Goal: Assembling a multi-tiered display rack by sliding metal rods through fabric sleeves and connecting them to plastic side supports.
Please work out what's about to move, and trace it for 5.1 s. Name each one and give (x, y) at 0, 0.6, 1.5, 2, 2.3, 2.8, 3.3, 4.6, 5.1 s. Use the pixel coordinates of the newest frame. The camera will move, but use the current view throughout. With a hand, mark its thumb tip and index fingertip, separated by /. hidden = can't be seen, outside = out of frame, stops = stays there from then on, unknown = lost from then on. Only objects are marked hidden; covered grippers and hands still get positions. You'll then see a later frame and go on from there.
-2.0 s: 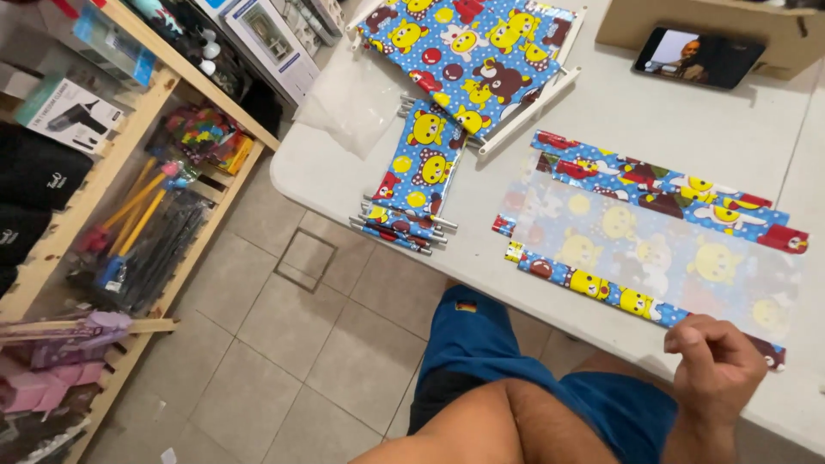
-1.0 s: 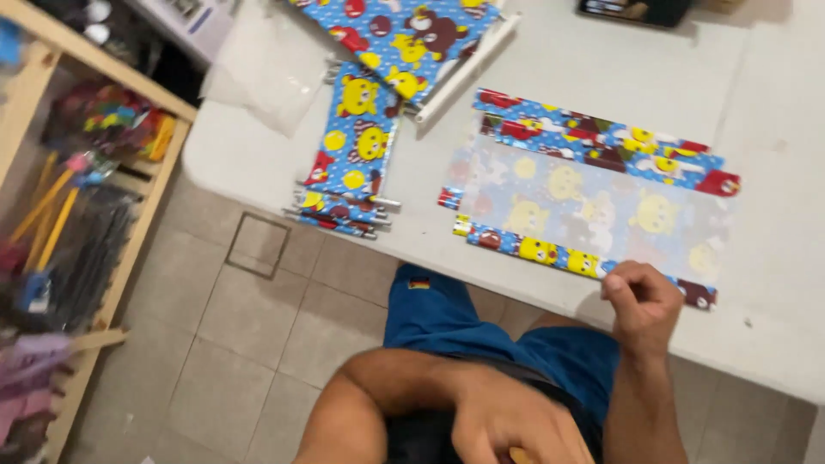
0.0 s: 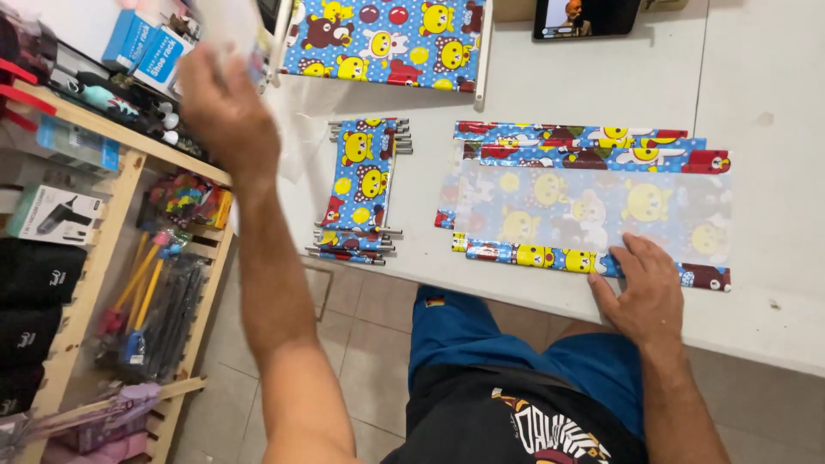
assembled cartoon fabric shelf with white supports: (235, 36) (242, 106) (364, 50) (361, 68) stops
blue cartoon fabric sheet with sleeves: (596, 214) (596, 214) (596, 214) (596, 214) (596, 214) (596, 214) (583, 207) (509, 203) (514, 200)
silver metal rod: hidden hidden hidden outside outside outside outside (760, 310) (768, 330)
silver metal rod: hidden hidden hidden outside outside outside outside (775, 325) (743, 330)
left hand: (238, 59)/(234, 52) (280, 178)/(261, 165) (448, 78)/(437, 68) outside (720, 443)/outside (577, 273)/(586, 271) (538, 227)/(541, 229) (545, 212)/(555, 197) (572, 232)/(583, 223)
right hand: (594, 276)/(614, 246) (593, 272)/(613, 245) (630, 289)/(647, 267) outside outside outside (806, 319)/(808, 310) outside unknown

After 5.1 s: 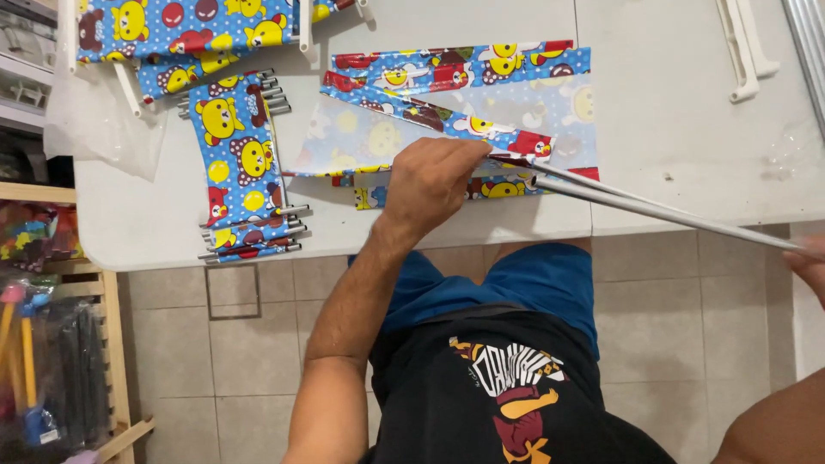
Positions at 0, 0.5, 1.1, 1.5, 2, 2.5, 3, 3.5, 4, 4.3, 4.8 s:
blue cartoon fabric sheet with sleeves: (412, 139) (449, 149) (449, 155) (474, 147) (484, 138) (455, 150) (445, 157) (451, 154) (448, 170) (458, 164) (466, 164)
silver metal rod: (664, 204) (670, 217) (592, 212) (470, 187) (462, 191) (459, 210) stops
silver metal rod: (644, 210) (625, 217) (644, 105) (639, 61) (654, 116) (692, 117) (702, 231) (690, 223) (696, 178) (647, 135) (484, 105)
left hand: (480, 160)/(488, 147) (541, 208)/(551, 206) (523, 208)/(527, 206) (558, 202)/(558, 201) (557, 203)/(559, 201) (556, 115)/(554, 112) (576, 114)/(582, 106) (569, 112)/(586, 109) (590, 140)/(599, 138) (556, 115)/(548, 124) (564, 95)/(556, 93)

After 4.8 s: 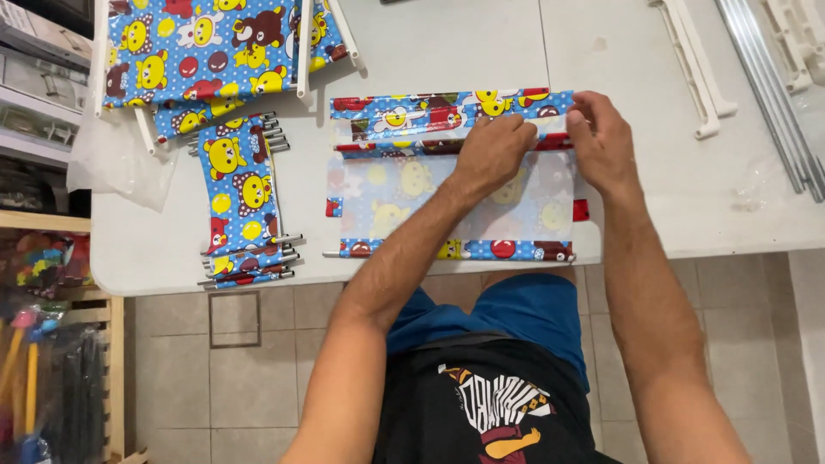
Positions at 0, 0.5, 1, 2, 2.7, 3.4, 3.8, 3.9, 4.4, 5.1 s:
blue cartoon fabric sheet with sleeves: (451, 200) (446, 183) stops
silver metal rod: (464, 147) (441, 126) stops
white plastic side support: (686, 64) (686, 64) (686, 64) (686, 64) (686, 64) (671, 129) (655, 143) (671, 108) (610, 114) (648, 147)
left hand: (535, 139)/(529, 137) (379, 215)/(368, 202) (374, 233)/(355, 217) (370, 228)/(353, 215) (371, 232)/(354, 216) (371, 235)/(354, 218) (370, 236)/(354, 219) (370, 236)/(354, 218) (369, 235)/(356, 217) (425, 232)/(420, 217)
right hand: (574, 111)/(579, 96) outside outside outside (564, 3)/outside (666, 124)/(673, 109) (698, 141)/(654, 136) (675, 149)/(645, 156) (593, 133)/(597, 120) (642, 135)/(631, 138)

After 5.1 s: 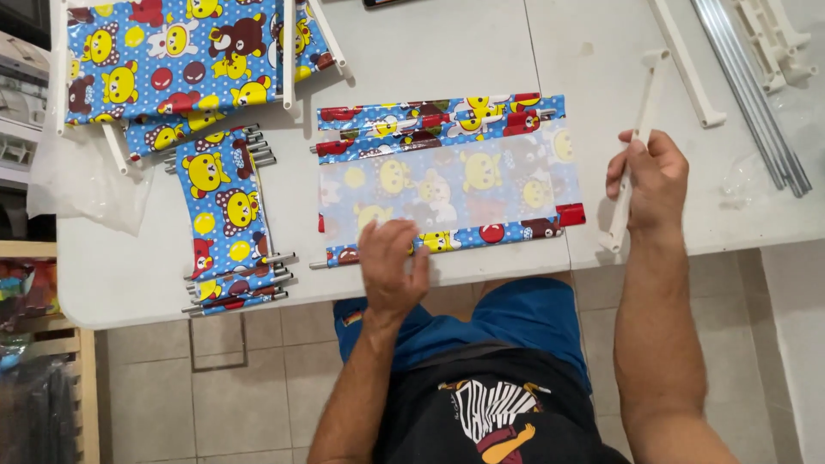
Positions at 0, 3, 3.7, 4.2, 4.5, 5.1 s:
silver metal rod: (438, 245) (438, 245) (426, 216) (424, 164) (419, 196) (429, 135)
white plastic side support: (637, 148) (602, 146) (610, 159) (624, 158) (613, 187) (618, 158)
left hand: (424, 245)/(418, 230) (420, 238)/(411, 240) (401, 219)/(404, 212) (393, 170)/(390, 165) (387, 206)/(382, 192) (410, 145)/(409, 139)
right hand: (634, 138)/(623, 141) (588, 189)/(590, 194) (605, 159)/(605, 146) (594, 152)/(602, 134) (581, 184)/(586, 163) (580, 141)/(590, 119)

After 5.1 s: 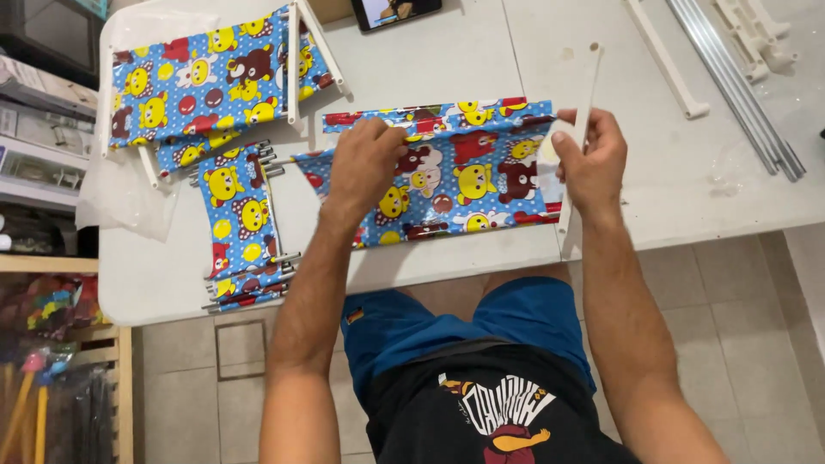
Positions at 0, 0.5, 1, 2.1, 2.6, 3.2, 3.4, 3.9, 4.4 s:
white plastic side support: (579, 139) (548, 125) (522, 83) (522, 83) (522, 83) (522, 83) (520, 104) (550, 110) (586, 113)
left hand: (406, 145)/(405, 140) (329, 166)/(306, 153) (351, 174)/(322, 147) (349, 173)/(318, 148) (348, 173)/(323, 148) (348, 176)/(325, 151) (351, 178)/(327, 152) stops
right hand: (559, 133)/(568, 112) (532, 128)/(535, 120) (446, 29)/(466, 1) outside outside (524, 78)/(531, 65) (542, 124)/(545, 100) (558, 117)/(557, 102) (578, 106)/(581, 99)

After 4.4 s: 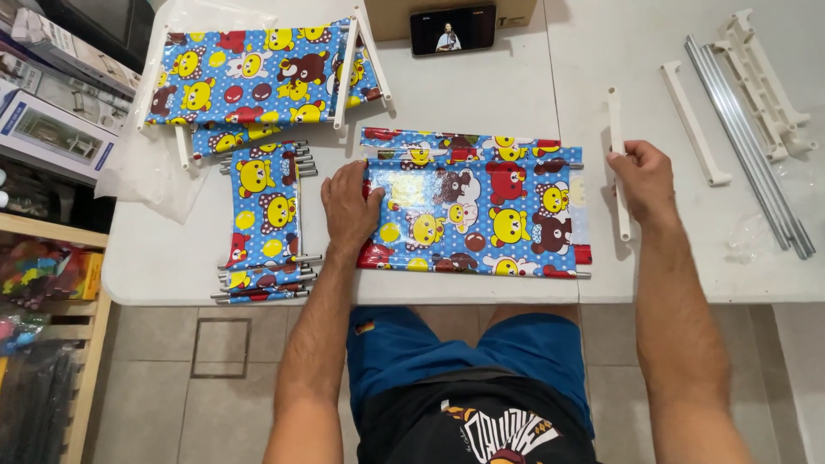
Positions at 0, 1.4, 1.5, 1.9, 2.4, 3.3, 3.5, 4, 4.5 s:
white plastic side support: (619, 164) (589, 176) stops
left hand: (380, 189)/(365, 164) (429, 60)/(402, 33) (430, 52)/(406, 34) (430, 52)/(409, 28) (428, 60)/(404, 25) stops
right hand: (611, 156)/(613, 150) (475, 31)/(493, 15) (476, 28)/(496, 16) (470, 33)/(487, 18) (475, 42)/(485, 15) (470, 38)/(482, 11) stops

